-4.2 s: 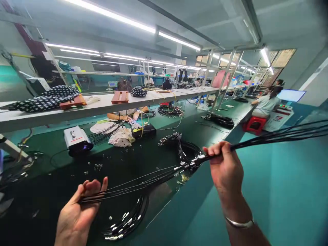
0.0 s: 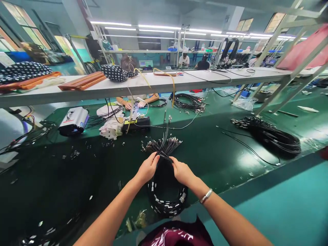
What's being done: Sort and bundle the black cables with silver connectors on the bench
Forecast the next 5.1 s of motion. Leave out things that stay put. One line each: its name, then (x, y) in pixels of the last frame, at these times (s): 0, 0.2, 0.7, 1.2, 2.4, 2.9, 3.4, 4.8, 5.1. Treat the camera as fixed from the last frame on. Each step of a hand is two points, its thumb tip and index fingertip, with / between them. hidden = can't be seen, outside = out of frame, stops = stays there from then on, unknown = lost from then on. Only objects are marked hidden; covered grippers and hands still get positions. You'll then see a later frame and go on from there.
right hand: (173, 164)/(169, 158) (175, 164)/(171, 158) (177, 169)/(175, 162) (178, 169)/(176, 163) (175, 164)/(176, 159) (129, 215)/(125, 213) outside outside outside

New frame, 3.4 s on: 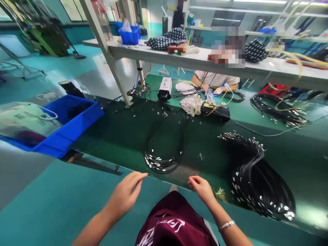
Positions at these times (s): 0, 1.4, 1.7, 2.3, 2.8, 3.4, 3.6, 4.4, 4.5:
bunch of black cables with silver connectors: hidden hidden hidden hidden (163, 156) (157, 152) (156, 152) (157, 162) (158, 163)
left hand: (141, 181)/(148, 178) (164, 156)/(161, 157) (164, 159)/(161, 158) (165, 162)/(164, 162) (167, 161)/(164, 159) (164, 151)/(164, 155) (163, 152)/(164, 155) (163, 162)/(160, 162) (163, 161)/(160, 161)
right hand: (190, 179)/(188, 181) (156, 186)/(155, 186) (155, 186)/(154, 186) (157, 190)/(156, 187) (158, 191)/(156, 188) (156, 186)/(155, 184) (156, 185)/(155, 184) (168, 170)/(166, 173) (169, 169)/(170, 171)

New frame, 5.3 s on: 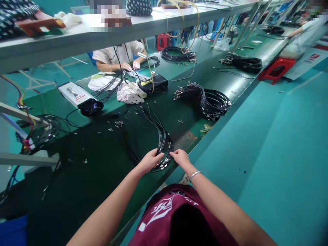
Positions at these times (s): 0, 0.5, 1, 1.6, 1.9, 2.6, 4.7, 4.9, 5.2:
bunch of black cables with silver connectors: (162, 161) (161, 158) (155, 171) (153, 190) (143, 186) (130, 188) (182, 153) (200, 139) (212, 129)
left hand: (166, 154)/(161, 158) (165, 157)/(164, 161) (133, 180)/(134, 179) (117, 149)/(123, 149) (101, 148)/(105, 143) (129, 166)/(137, 167) (145, 151)/(146, 146) (204, 141)/(201, 135) (217, 129)/(212, 134)
right hand: (171, 152)/(174, 155) (166, 147)/(165, 151) (155, 135)/(152, 134) (162, 149)/(160, 149) (162, 155)/(162, 150) (140, 149)/(136, 147) (209, 122)/(203, 124) (209, 124)/(199, 123) (221, 119)/(205, 118)

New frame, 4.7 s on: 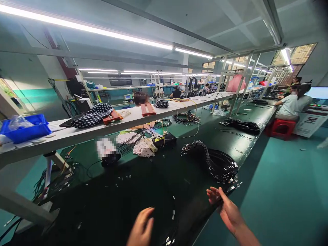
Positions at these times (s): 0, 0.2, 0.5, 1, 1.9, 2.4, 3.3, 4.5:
bunch of black cables with silver connectors: (192, 229) (208, 210) (220, 198) (221, 199) (204, 192) (208, 195) (212, 201) (207, 214)
left hand: (152, 217)/(153, 210) (212, 213)/(210, 204) (224, 199)/(223, 205) (230, 195)/(228, 197) (214, 177)/(214, 180) (217, 178)/(218, 181) (221, 181)/(223, 188) (219, 191)/(222, 199)
right hand: (218, 188)/(212, 189) (215, 191)/(206, 187) (225, 187)/(211, 182) (235, 165)/(220, 160) (220, 165)/(216, 166) (221, 169)/(215, 168) (218, 177)/(214, 177) (226, 176)/(219, 171)

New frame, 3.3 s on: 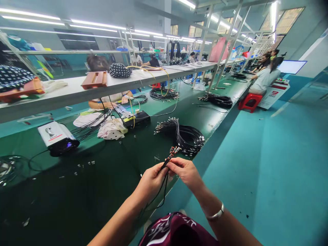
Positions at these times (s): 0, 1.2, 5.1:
bunch of black cables with silver connectors: (156, 191) (149, 205) (132, 232)
left hand: (170, 168)/(173, 174) (169, 176)/(172, 183) outside
right hand: (168, 165)/(166, 163) (176, 162)/(172, 156) unknown

